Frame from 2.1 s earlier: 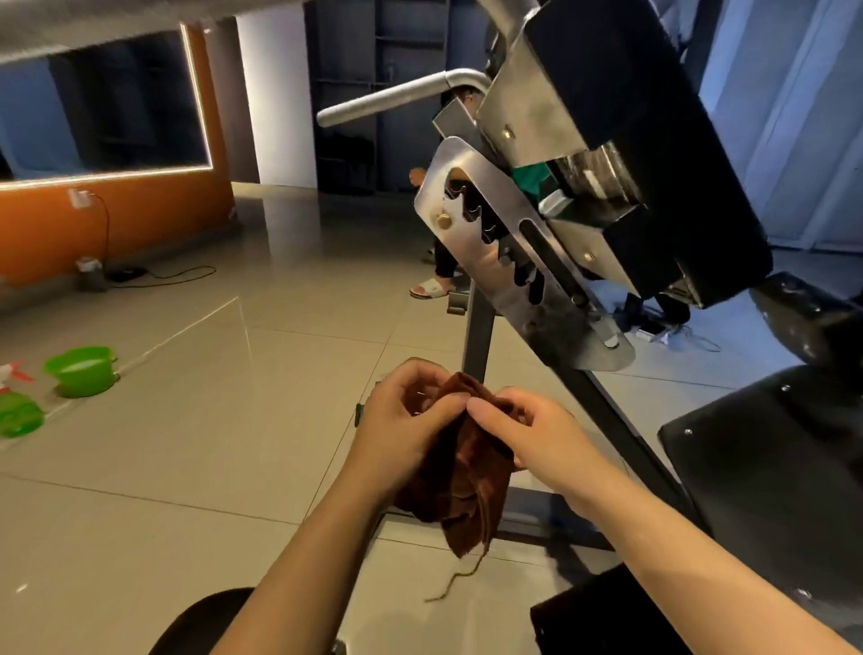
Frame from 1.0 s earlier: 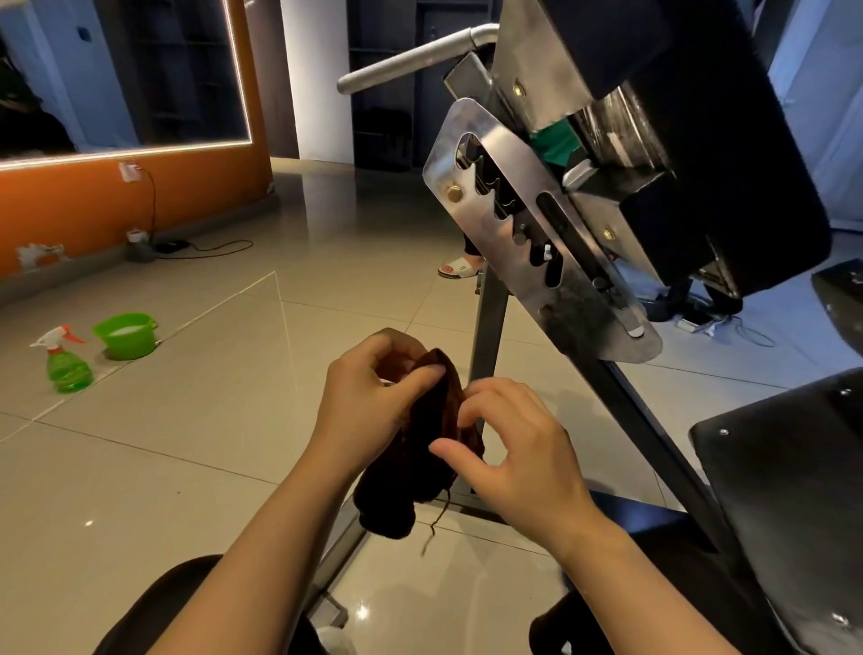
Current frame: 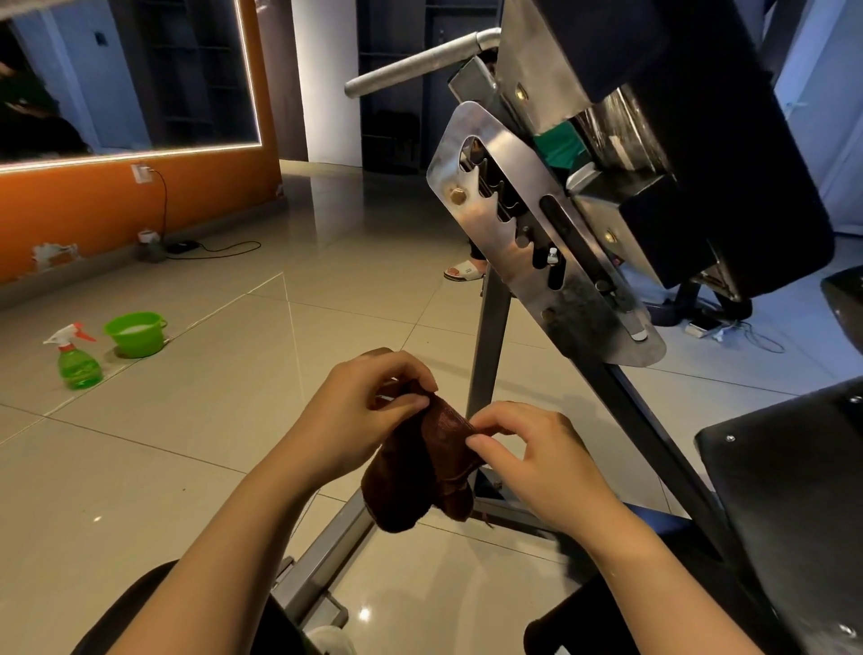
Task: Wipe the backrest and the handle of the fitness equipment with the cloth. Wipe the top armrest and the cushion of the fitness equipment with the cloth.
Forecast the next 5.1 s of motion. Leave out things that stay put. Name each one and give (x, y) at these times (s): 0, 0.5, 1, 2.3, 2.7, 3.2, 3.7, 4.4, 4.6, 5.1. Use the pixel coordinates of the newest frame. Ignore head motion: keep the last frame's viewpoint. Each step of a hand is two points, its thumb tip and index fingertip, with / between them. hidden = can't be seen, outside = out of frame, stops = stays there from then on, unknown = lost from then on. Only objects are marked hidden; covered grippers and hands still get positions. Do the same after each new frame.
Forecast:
reddish-brown cleaning cloth: (421, 462) (426, 472) (437, 498) (494, 125) outside outside outside outside outside outside
left hand: (426, 393)/(441, 388) (435, 395)/(455, 388) (434, 416)/(460, 413) outside outside outside outside outside outside (129, 17)/outside
right hand: (466, 433)/(456, 437) (444, 447)/(432, 446) (480, 433)/(463, 432) (524, 29)/outside outside outside outside outside outside outside

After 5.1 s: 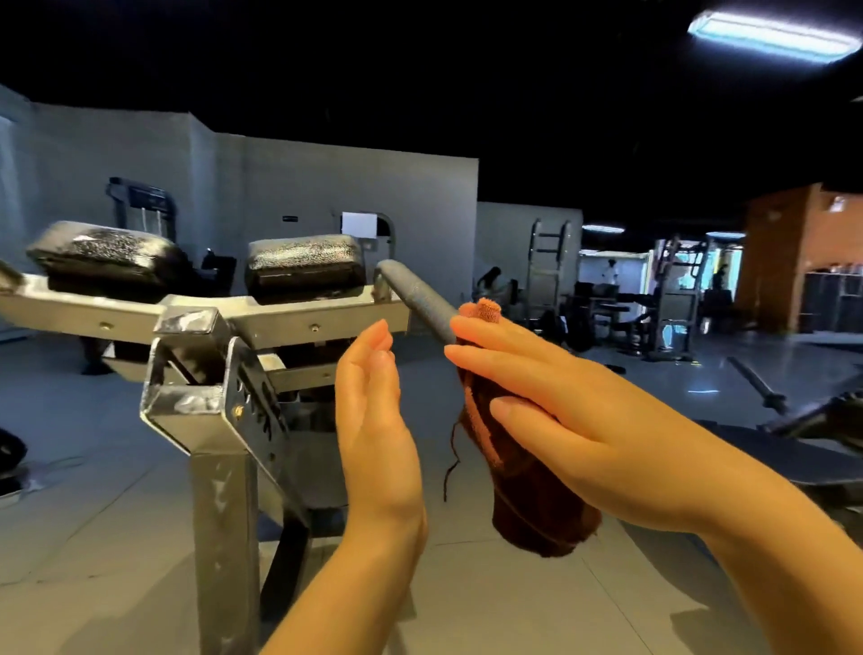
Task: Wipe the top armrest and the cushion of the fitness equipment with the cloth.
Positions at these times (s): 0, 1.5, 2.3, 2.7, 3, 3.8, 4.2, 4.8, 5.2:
reddish-brown cleaning cloth: (523, 473) (440, 287) (446, 280) (424, 267) (400, 285) (473, 299) (418, 280) (346, 302) (339, 292)
left hand: (377, 349)/(387, 313) (188, 354)/(189, 318) (193, 337)/(186, 293) (202, 337)/(197, 299) (206, 343)/(199, 299) (201, 339)/(195, 298) (209, 339)/(203, 299) (194, 332)/(190, 294) (187, 333)/(173, 289)
right hand: (494, 398)/(432, 331) (376, 287)/(361, 272) (379, 294)/(361, 251) (374, 296)/(357, 268) (442, 357)/(412, 301) (406, 306)/(402, 262) (362, 272)/(361, 286) (294, 295)/(304, 300) (306, 325)/(319, 305)

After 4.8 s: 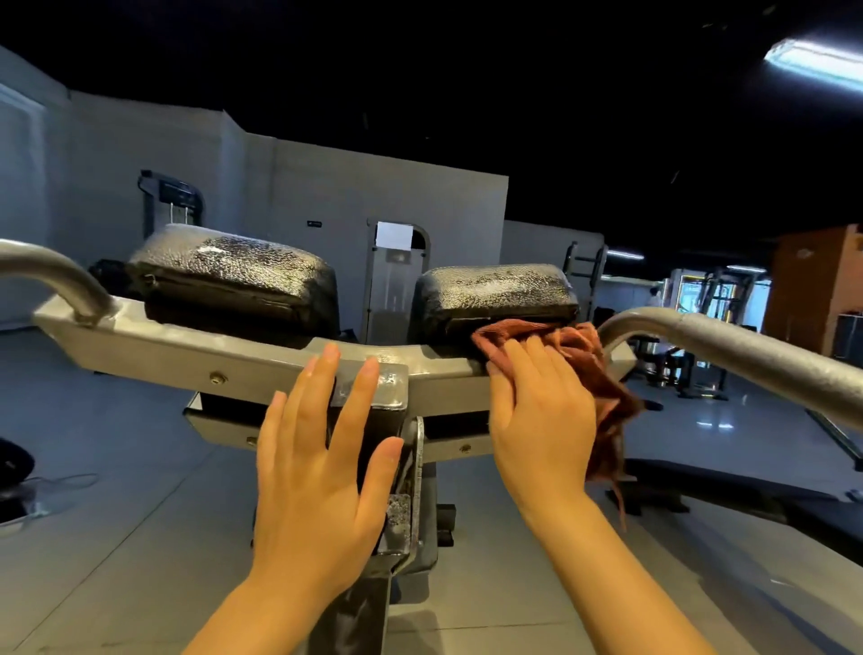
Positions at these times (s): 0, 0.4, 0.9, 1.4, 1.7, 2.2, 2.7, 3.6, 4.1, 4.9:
reddish-brown cleaning cloth: (583, 371) (564, 352) (481, 352) (451, 347) (577, 348) (469, 352) (463, 351) (428, 276) (483, 257) (433, 264)
left hand: (394, 424)/(371, 352) (383, 427)/(359, 346) (384, 428)/(365, 347) (383, 427)/(364, 347) (382, 426)/(361, 349) (376, 428)/(358, 348) (381, 426)/(357, 354) (383, 433)/(366, 349) (386, 432)/(367, 349) (379, 433)/(358, 353)
right hand: (501, 355)/(497, 358) (513, 400)/(515, 366) (466, 388)/(454, 360) (427, 377)/(413, 355) (552, 368)/(535, 346) (448, 391)/(450, 354) (453, 384)/(443, 351) (422, 306)/(421, 272) (490, 262)/(459, 242) (448, 278)/(426, 262)

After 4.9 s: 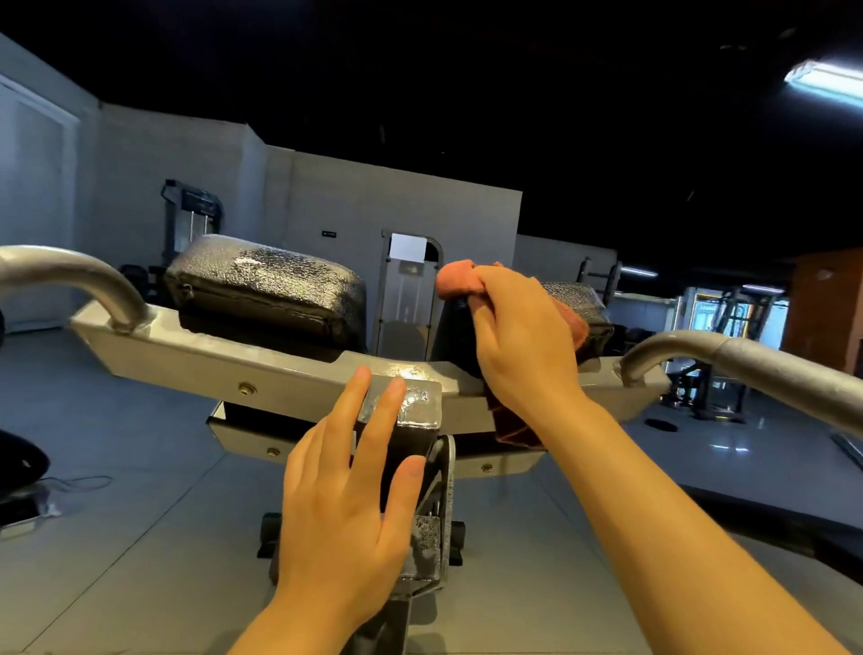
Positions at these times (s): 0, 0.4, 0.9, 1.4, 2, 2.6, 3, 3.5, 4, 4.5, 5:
reddish-brown cleaning cloth: (467, 281) (563, 281) (472, 296) (531, 286) (544, 299) (448, 312) (527, 335) (508, 383) (454, 373) (509, 382) (450, 373)
right hand: (482, 295)/(459, 278) (578, 294)/(556, 273) (488, 316)/(473, 292) (543, 307)/(523, 289) (557, 317)/(536, 303) (478, 342)/(460, 312) (539, 371)/(536, 320) (532, 406)/(509, 368) (467, 409)/(441, 374) (525, 397)/(501, 365) (464, 405)/(436, 371)

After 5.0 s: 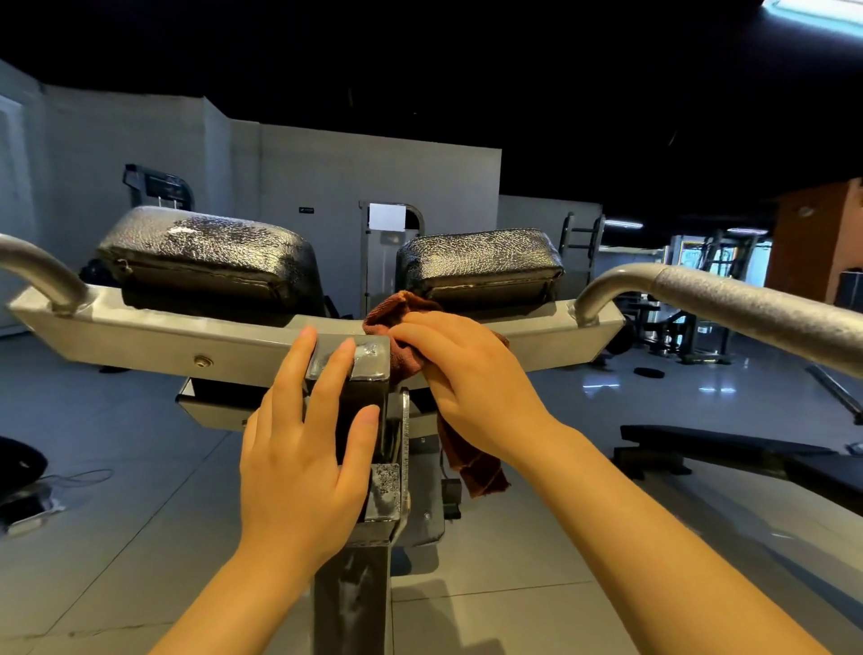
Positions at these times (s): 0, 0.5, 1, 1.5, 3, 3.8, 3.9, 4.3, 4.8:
reddish-brown cleaning cloth: (402, 327) (402, 328) (521, 323) (429, 333) (335, 365) (318, 622) (308, 599) (314, 585) (315, 547)
left hand: (368, 406)/(344, 341) (369, 406)/(347, 344) (369, 405)/(348, 339) (367, 406)/(341, 335) (318, 391)/(316, 337) (277, 523)/(287, 483) (275, 522)/(287, 483) (263, 521)/(285, 481) (245, 580)/(270, 508)
right hand: (416, 356)/(390, 326) (415, 357)/(392, 328) (529, 338)/(506, 314) (445, 351)/(427, 328) (342, 382)/(330, 332) (345, 552)/(330, 504) (335, 506)/(326, 473) (338, 550)/(341, 475) (320, 537)/(365, 487)

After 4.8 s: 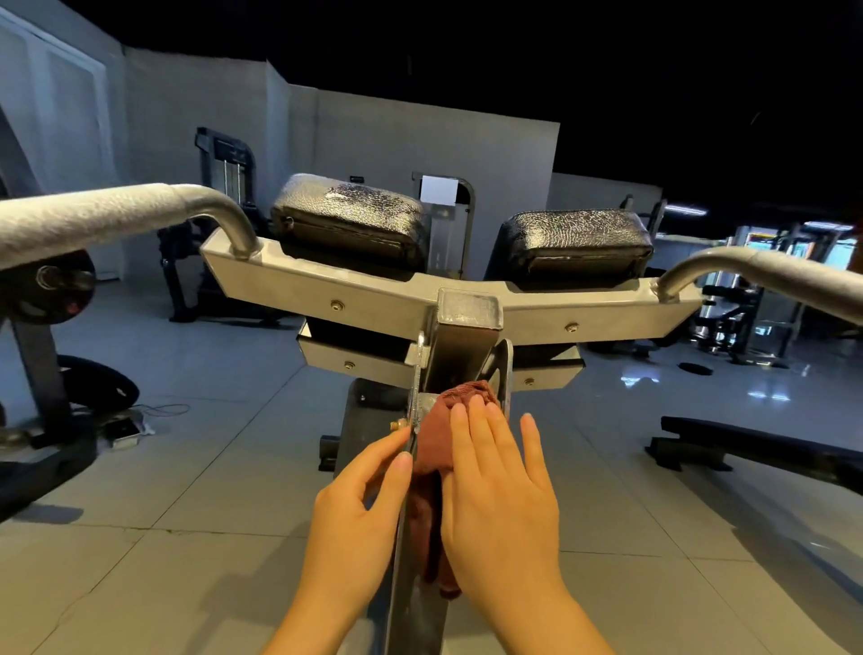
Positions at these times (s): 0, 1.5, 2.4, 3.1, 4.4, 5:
reddish-brown cleaning cloth: (437, 452) (535, 613) (503, 549) (326, 322) (358, 274) (311, 282)
left hand: (405, 460)/(412, 416) (539, 528)/(516, 512) (451, 494)/(425, 461) (283, 278)/(282, 259) (422, 295)/(420, 268) (363, 267)/(360, 264)
right hand: (450, 441)/(469, 416) (536, 444)/(509, 405) (552, 380)/(549, 388) (357, 236)/(338, 239) (439, 281)/(430, 278) (430, 325)/(441, 285)

